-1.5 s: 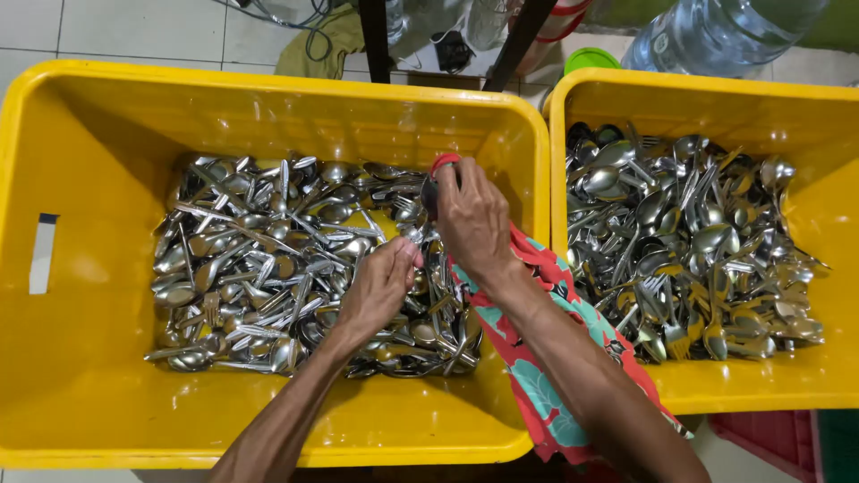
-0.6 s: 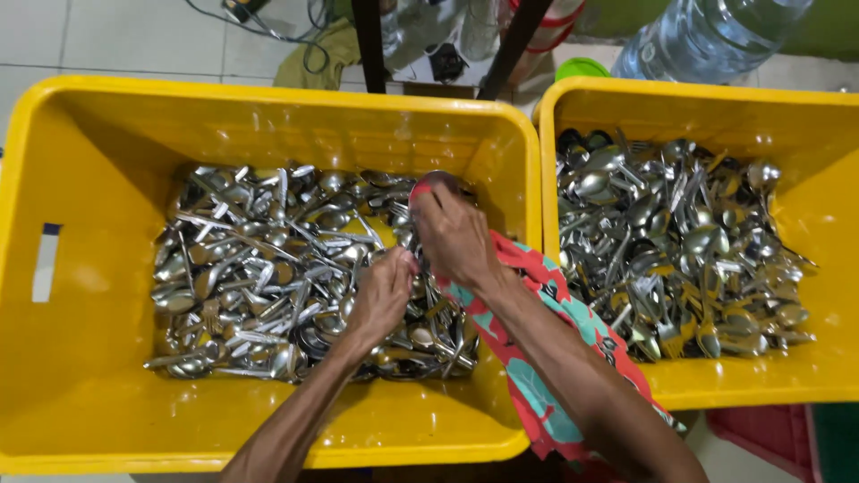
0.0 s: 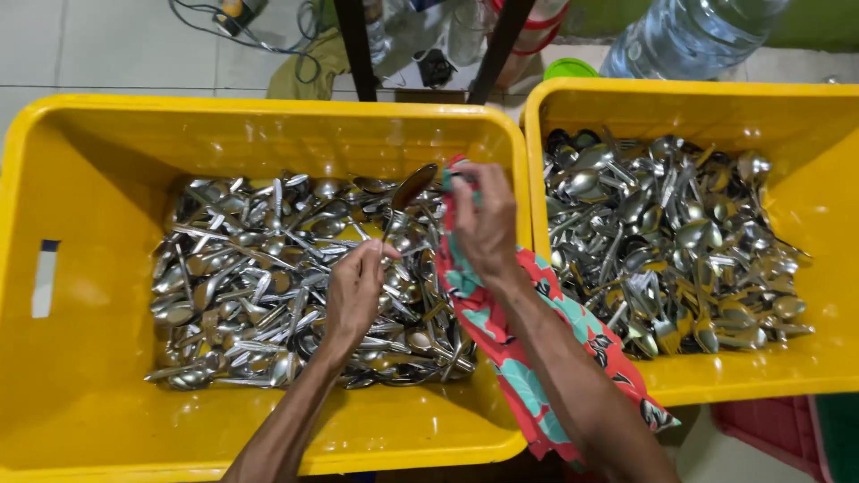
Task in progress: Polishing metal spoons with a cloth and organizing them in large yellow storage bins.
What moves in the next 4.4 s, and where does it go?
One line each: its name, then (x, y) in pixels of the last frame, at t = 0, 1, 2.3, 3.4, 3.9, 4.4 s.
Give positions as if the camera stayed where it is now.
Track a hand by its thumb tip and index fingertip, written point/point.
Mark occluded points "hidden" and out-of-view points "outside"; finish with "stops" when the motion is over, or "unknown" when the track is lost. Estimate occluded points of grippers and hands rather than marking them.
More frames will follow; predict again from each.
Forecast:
red floral cloth: (517, 342) (523, 351) (500, 328) (517, 343) (518, 357) (536, 347)
large round metal serving spoon: (391, 225) (402, 246) (381, 210) (450, 230) (541, 182) (412, 315)
left hand: (373, 248)/(397, 263) (392, 263)/(397, 274) (373, 240)/(389, 249) (442, 245)/(458, 263) (411, 275)/(373, 271) (389, 263)/(397, 272)
right hand: (455, 181)/(452, 174) (420, 202)/(413, 200) (443, 208)/(434, 206) (459, 181)/(453, 189) (558, 192)/(554, 204) (409, 350)/(407, 348)

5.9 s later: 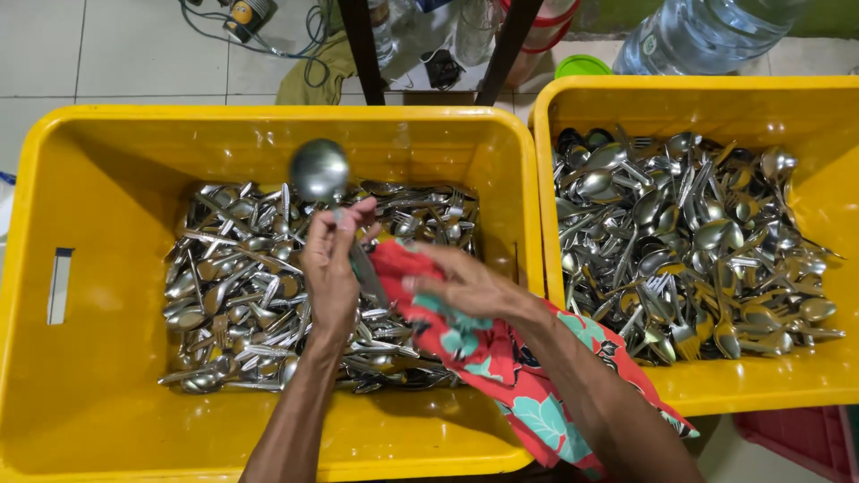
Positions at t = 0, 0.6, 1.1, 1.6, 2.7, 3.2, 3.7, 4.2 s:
red floral cloth: (513, 356) (491, 344) (503, 353) (521, 358) (544, 339) (549, 341) (519, 361) (509, 365)
large round metal serving spoon: (341, 221) (373, 225) (388, 218) (452, 191) (376, 255) (293, 233) (313, 185) (409, 250)
left hand: (344, 219)/(358, 218) (385, 237)/(393, 218) (377, 230)/(359, 192) (465, 300)/(467, 304) (294, 173)/(334, 184) (152, 138)/(214, 131) (313, 189)/(346, 178) (402, 263)/(415, 285)
right hand: (412, 285)/(395, 270) (438, 229)/(414, 253) (407, 243)/(415, 256) (448, 201)/(442, 224) (386, 262)/(391, 296) (373, 289)/(397, 312) (402, 266)/(397, 288) (423, 201)/(416, 184)

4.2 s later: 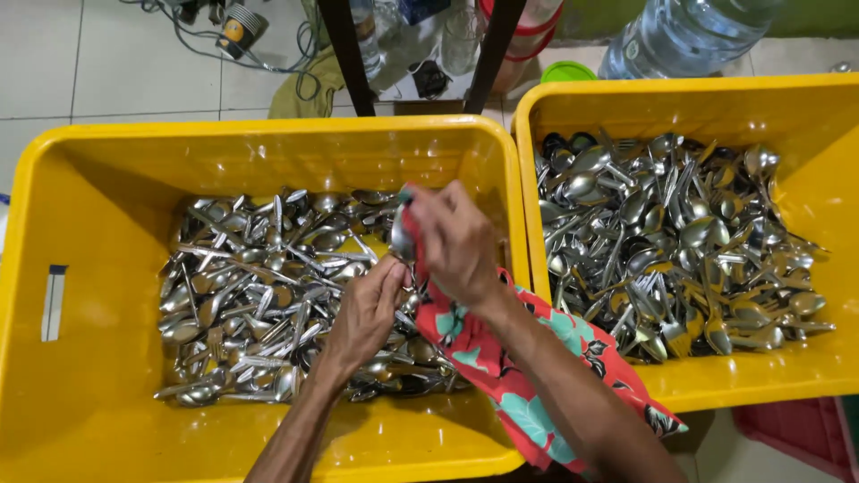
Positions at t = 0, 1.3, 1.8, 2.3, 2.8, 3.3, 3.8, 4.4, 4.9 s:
red floral cloth: (503, 365) (509, 361) (554, 341) (557, 337) (479, 321) (482, 323) (493, 312) (501, 298) (515, 300)
large round metal serving spoon: (403, 255) (417, 261) (364, 263) (413, 194) (686, 216) stops
left hand: (396, 268)/(410, 289) (396, 265)/(409, 297) (333, 222)/(350, 226) (298, 140)/(343, 124) (379, 239)/(394, 236) (365, 238)/(377, 248) (434, 192)/(431, 181) (407, 232)/(406, 225) (364, 232)/(361, 231)
right hand: (413, 206)/(406, 189) (395, 238)/(395, 228) (381, 291)/(386, 287) (399, 313)/(384, 297) (410, 222)/(419, 224) (452, 220)/(436, 211) (448, 215)/(449, 207) (548, 144)/(490, 173) (505, 152)/(487, 161)

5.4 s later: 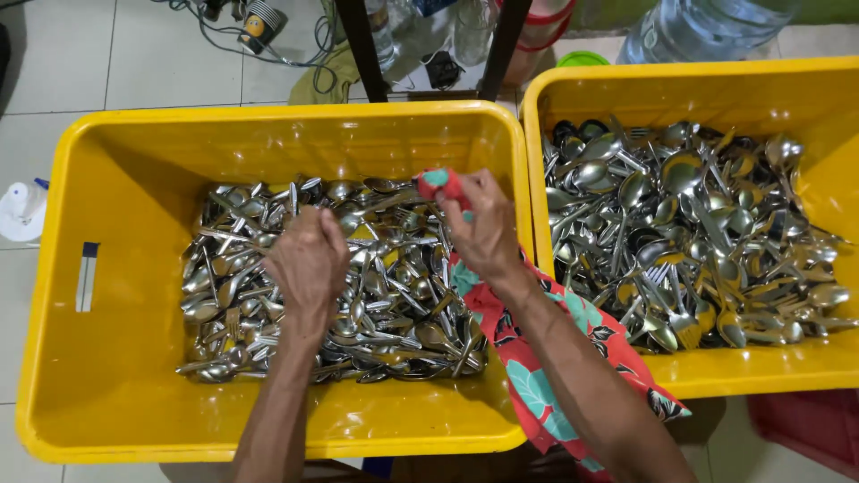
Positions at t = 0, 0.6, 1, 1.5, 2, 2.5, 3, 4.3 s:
red floral cloth: (526, 342) (546, 327) (505, 309) (503, 333) (498, 330) (516, 336) (505, 335) (518, 344)
metal tablespoon: (376, 207) (354, 227) (382, 259) (391, 257) (394, 192) (376, 208) (347, 218) (405, 230)
left hand: (319, 213)/(325, 235) (329, 225)/(349, 240) (332, 240)/(329, 265) (355, 232)/(355, 255) (410, 258)/(416, 271) (371, 200)/(411, 221) (336, 204)/(366, 219) (397, 237)/(414, 252)
right hand: (442, 197)/(441, 189) (397, 226)/(377, 197) (459, 192)/(446, 182) (396, 268)/(393, 256) (407, 230)/(410, 211) (391, 236)/(393, 219) (404, 232)/(400, 222) (420, 224)/(421, 217)

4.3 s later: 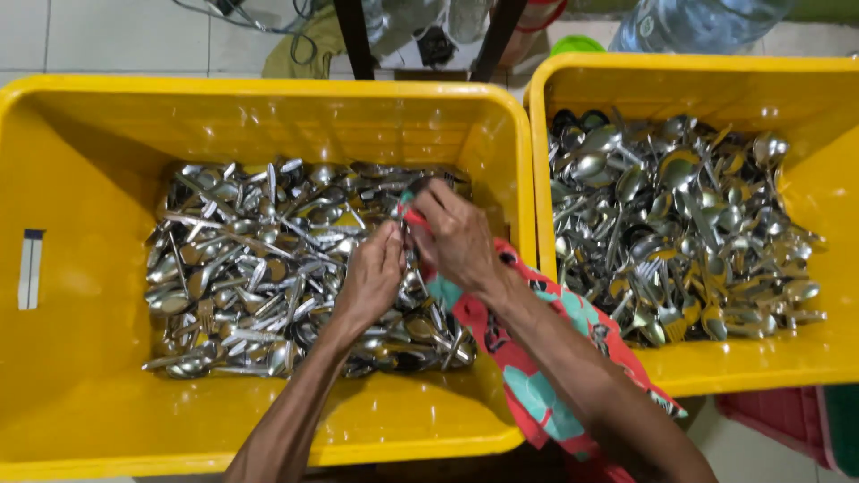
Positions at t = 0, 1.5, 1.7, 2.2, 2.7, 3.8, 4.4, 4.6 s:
red floral cloth: (517, 349) (516, 351) (520, 348) (510, 339) (503, 330) (500, 326) (501, 339) (504, 337)
metal tablespoon: (401, 228) (400, 226) (402, 225) (401, 231) (400, 222) (373, 213) (364, 240) (354, 251)
left hand: (392, 235)/(409, 252) (389, 237)/(407, 242) (389, 239)/(407, 243) (400, 241)/(410, 251) (385, 232)/(401, 227) (370, 225)/(391, 228) (357, 204)/(392, 215) (316, 195)/(364, 199)
right hand: (416, 221)/(418, 214) (410, 204)/(400, 192) (409, 202)/(399, 202) (431, 184)/(421, 174) (443, 179)/(438, 177) (445, 189)/(437, 199) (397, 236)/(398, 230) (453, 194)/(452, 202)

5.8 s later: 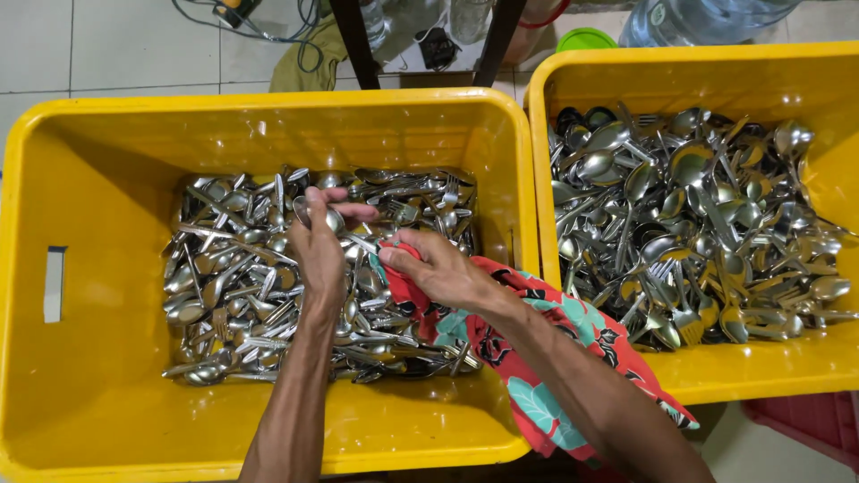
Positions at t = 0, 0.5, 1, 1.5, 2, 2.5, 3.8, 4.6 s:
red floral cloth: (517, 349) (515, 345) (516, 347) (506, 328) (503, 332) (497, 302) (508, 337) (512, 341)
metal tablespoon: (360, 241) (318, 203) (406, 223) (377, 209) (712, 204) hidden hidden hidden
metal tablespoon: hidden hidden hidden hidden hidden hidden (389, 230) (344, 236)
left hand: (307, 191)/(348, 193) (326, 221)/(339, 202) (391, 235)/(416, 237) (375, 231)/(394, 224) (446, 148)/(455, 116) (374, 226)/(365, 225) (362, 199)/(367, 207) (290, 196)/(295, 201)
right hand: (389, 255)/(388, 268) (413, 237)/(391, 207) (447, 183)/(441, 186) (445, 186)/(439, 183) (430, 223)/(433, 198) (446, 187)/(457, 176) (398, 238)/(396, 239) (413, 242)/(424, 195)

